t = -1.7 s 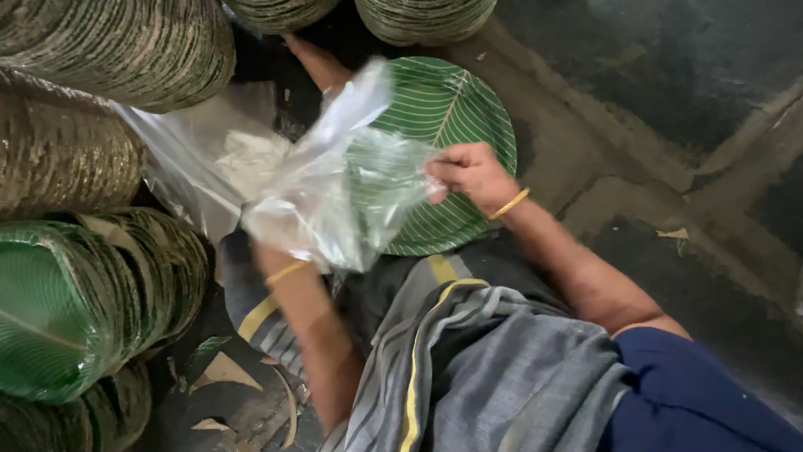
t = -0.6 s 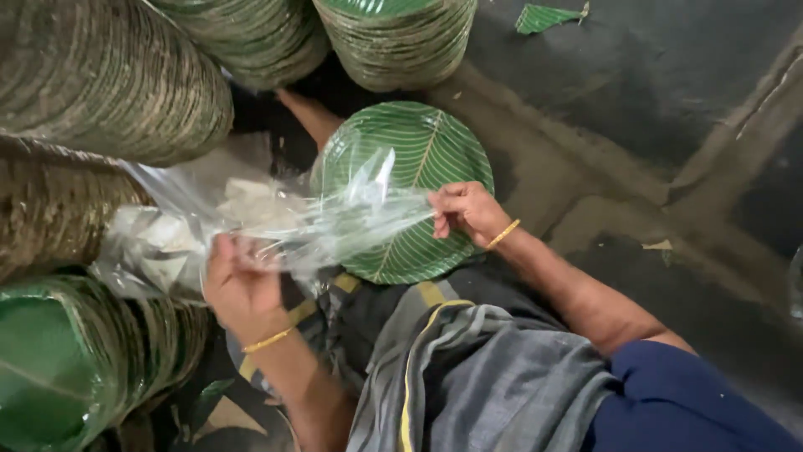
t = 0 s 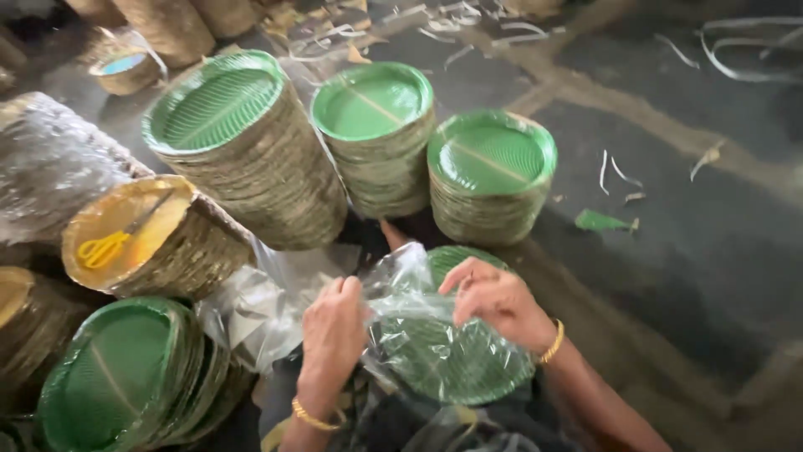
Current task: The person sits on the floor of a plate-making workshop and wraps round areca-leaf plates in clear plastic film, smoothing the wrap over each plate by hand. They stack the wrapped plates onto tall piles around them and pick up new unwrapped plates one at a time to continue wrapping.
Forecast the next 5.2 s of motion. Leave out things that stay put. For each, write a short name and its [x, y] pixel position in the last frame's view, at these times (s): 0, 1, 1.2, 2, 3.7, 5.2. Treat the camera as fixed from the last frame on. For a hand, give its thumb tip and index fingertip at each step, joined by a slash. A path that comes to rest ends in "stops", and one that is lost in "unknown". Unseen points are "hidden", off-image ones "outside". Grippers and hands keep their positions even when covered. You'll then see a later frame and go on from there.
clear plastic bag: [414, 320] [428, 226] [426, 226] [444, 244] [672, 245] [766, 307]
stack of green leaf plates: [454, 326] [454, 326] [454, 326] [457, 298] [694, 249] [788, 320]
left hand: [359, 306]/[359, 286] [362, 251]/[359, 224] [367, 247]/[366, 225] [387, 282]/[385, 288] [339, 353]/[339, 354] [462, 265]/[465, 262]
right hand: [465, 304]/[463, 307] [508, 231]/[505, 221] [500, 236]/[499, 231] [494, 249]/[482, 236] [687, 328]/[671, 321] [500, 302]/[490, 268]

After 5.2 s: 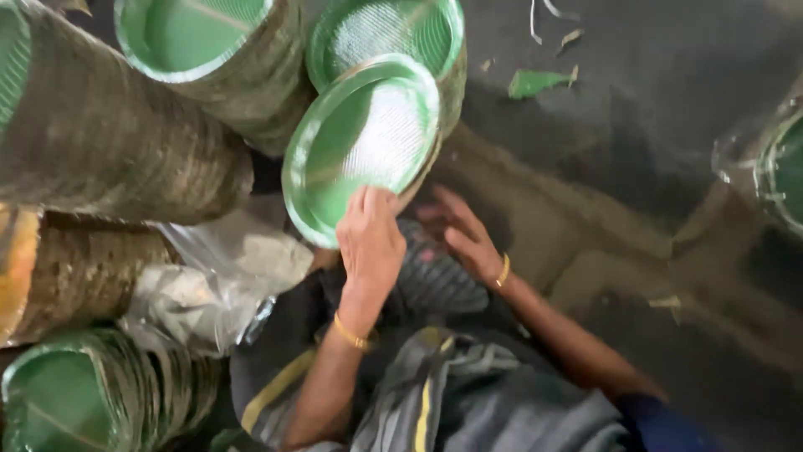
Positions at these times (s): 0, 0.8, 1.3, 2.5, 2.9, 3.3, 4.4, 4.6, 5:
bunch of green leaf plates: [361, 148] [244, 260] [331, 288] [352, 291] [359, 287] [360, 289] [262, 331] [203, 373] [213, 372]
green leaf-patterned plate: hidden [431, 172] [381, 56] stops
green plates with ragged edges: [56, 404] [56, 404] [56, 404] [56, 404] [46, 427] [48, 427] [106, 386] [273, 323] [261, 338]
left hand: [388, 206]/[390, 202] [226, 311]/[220, 308] [358, 292]/[357, 293] [250, 359]/[235, 343] [137, 384]/[124, 383] [122, 394]/[123, 391] [258, 367]/[256, 366] [369, 316]/[362, 323] [361, 331]/[346, 341]
right hand: [446, 232]/[432, 191] [506, 162]/[505, 113] [406, 214]/[409, 167] unknown

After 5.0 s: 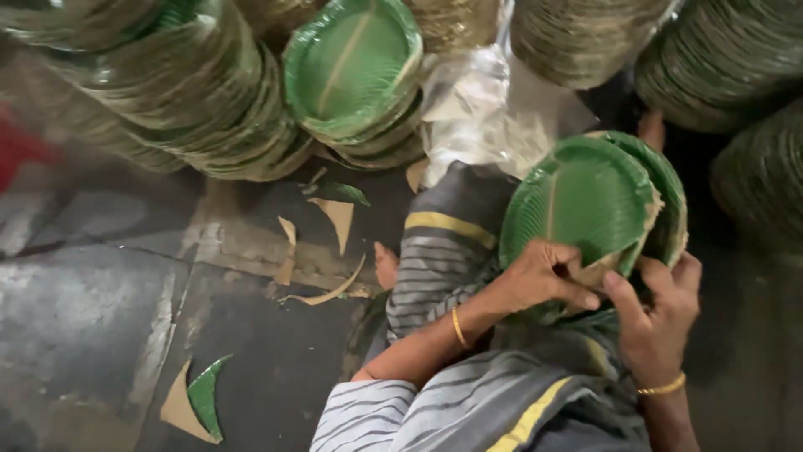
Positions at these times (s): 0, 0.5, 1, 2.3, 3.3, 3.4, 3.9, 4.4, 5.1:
bunch of green leaf plates: [621, 213] [620, 255] [660, 254] [639, 256] [642, 275] [636, 283] [604, 280] [579, 274] [531, 257]
green plates with ragged edges: [580, 220] [410, 53] hidden hidden [447, 91] stops
left hand: [590, 297]/[568, 287] [426, 142]/[414, 147] [640, 292]/[639, 235] [640, 316]/[651, 251] [612, 345]/[658, 295] [615, 326]/[643, 269] [758, 249]/[788, 221] outside [710, 363]/[726, 353]
right hand: [612, 276]/[631, 264] [668, 320]/[729, 284] [664, 328]/[726, 305] [675, 314]/[659, 324] [687, 280]/[686, 290] [683, 295]/[689, 298] [604, 330]/[617, 316] [588, 317]/[599, 300] [553, 311]/[558, 300]

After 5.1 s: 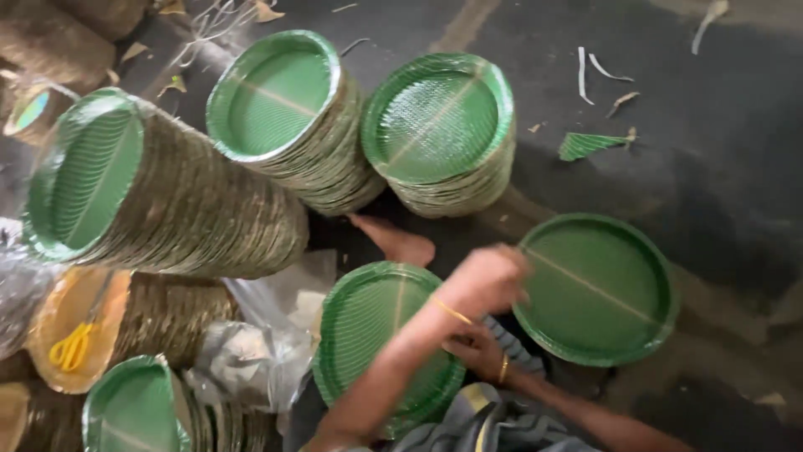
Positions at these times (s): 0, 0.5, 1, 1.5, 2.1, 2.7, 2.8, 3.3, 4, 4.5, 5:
bunch of green leaf plates: [389, 349] [404, 342] [406, 348] [404, 345] [408, 347] [411, 345] [405, 315] [400, 276] [385, 317] [384, 313] [379, 321]
green leaf-patterned plate: [595, 289] [553, 287] stops
few green leaf plates: [274, 97] [297, 103] [281, 94] [290, 93] [291, 105] [386, 277] [398, 298] [395, 276] hidden hidden hidden
left hand: [517, 295]/[515, 280] [333, 144]/[320, 137] [289, 116]/[296, 114] [303, 134]/[307, 122] [331, 149]/[327, 144] [426, 324]/[429, 302] [454, 369]/[455, 345] [445, 382]/[438, 348] [388, 341]/[384, 329] [342, 371]/[342, 357] [393, 355]/[390, 340]
right hand: [451, 351]/[445, 341] [460, 354]/[450, 335] [462, 360]/[451, 342] [461, 358]/[451, 340] [464, 360]/[455, 345] [485, 294]/[459, 296] [501, 278]/[468, 278] [485, 270]/[472, 268] [396, 360]/[401, 309] [396, 384]/[400, 306] [400, 376]/[399, 318]

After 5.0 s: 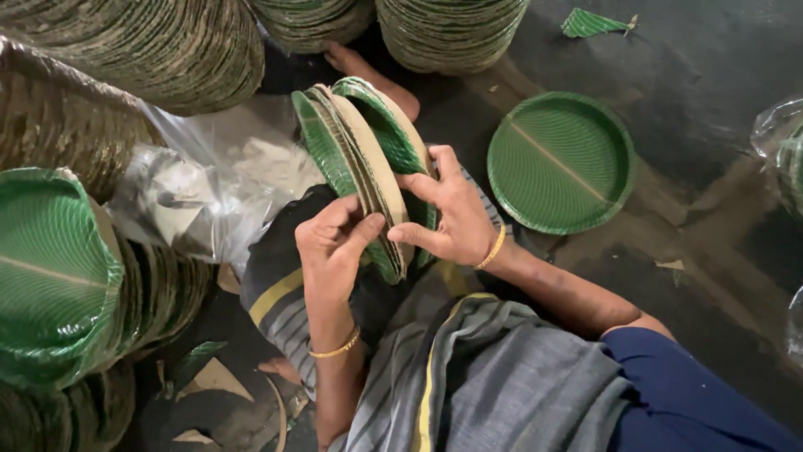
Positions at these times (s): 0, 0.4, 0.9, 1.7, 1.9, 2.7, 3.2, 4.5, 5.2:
bunch of green leaf plates: [366, 176] [365, 177] [364, 182] [363, 188] [360, 189] [375, 183] [381, 177] [397, 167] [413, 159]
left hand: [380, 218]/[376, 201] [375, 220]/[376, 208] [375, 222]/[370, 206] [376, 217]/[379, 210] [379, 224]/[378, 219] [346, 235]/[349, 228] [321, 247]/[321, 233] [297, 261]/[285, 235] [372, 226]/[341, 210]
right hand: [390, 240]/[392, 174] [388, 239]/[389, 178] [389, 250]/[390, 186] [393, 245]/[395, 201] [396, 254]/[396, 203] [406, 223]/[417, 199] [419, 205]/[428, 190] [439, 194]/[444, 187] [453, 188]/[444, 133]

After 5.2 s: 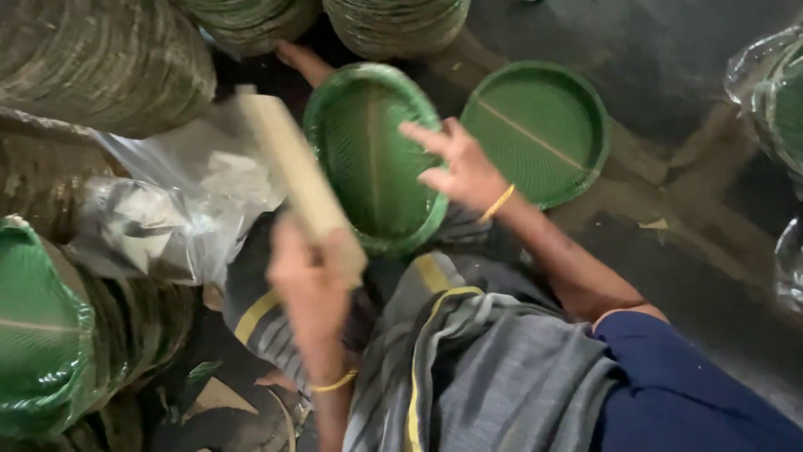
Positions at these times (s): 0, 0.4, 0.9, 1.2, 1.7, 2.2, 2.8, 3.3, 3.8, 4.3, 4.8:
bunch of green leaf plates: [376, 159] [392, 163] [394, 176] [395, 176] [427, 179] [433, 167] [439, 182] [447, 191] [462, 166] [445, 174] [448, 176]
left hand: [338, 234]/[304, 221] [306, 258]/[295, 253] [333, 195]/[289, 170] [339, 198]/[324, 185] [357, 196]/[344, 191] [368, 178]/[364, 188] [368, 161]/[362, 162] [378, 160]/[369, 144] [391, 183]/[389, 185] [380, 170]/[369, 166] [377, 164]/[371, 156]
right hand: [420, 184]/[404, 129] [456, 146]/[438, 103] [458, 141]/[449, 98] [449, 149]/[453, 132] [380, 226]/[373, 162] [398, 215]/[371, 159] [400, 240]/[373, 181] [388, 262]/[367, 193] [406, 226]/[383, 165] [412, 258]/[382, 205] [399, 252]/[372, 196]

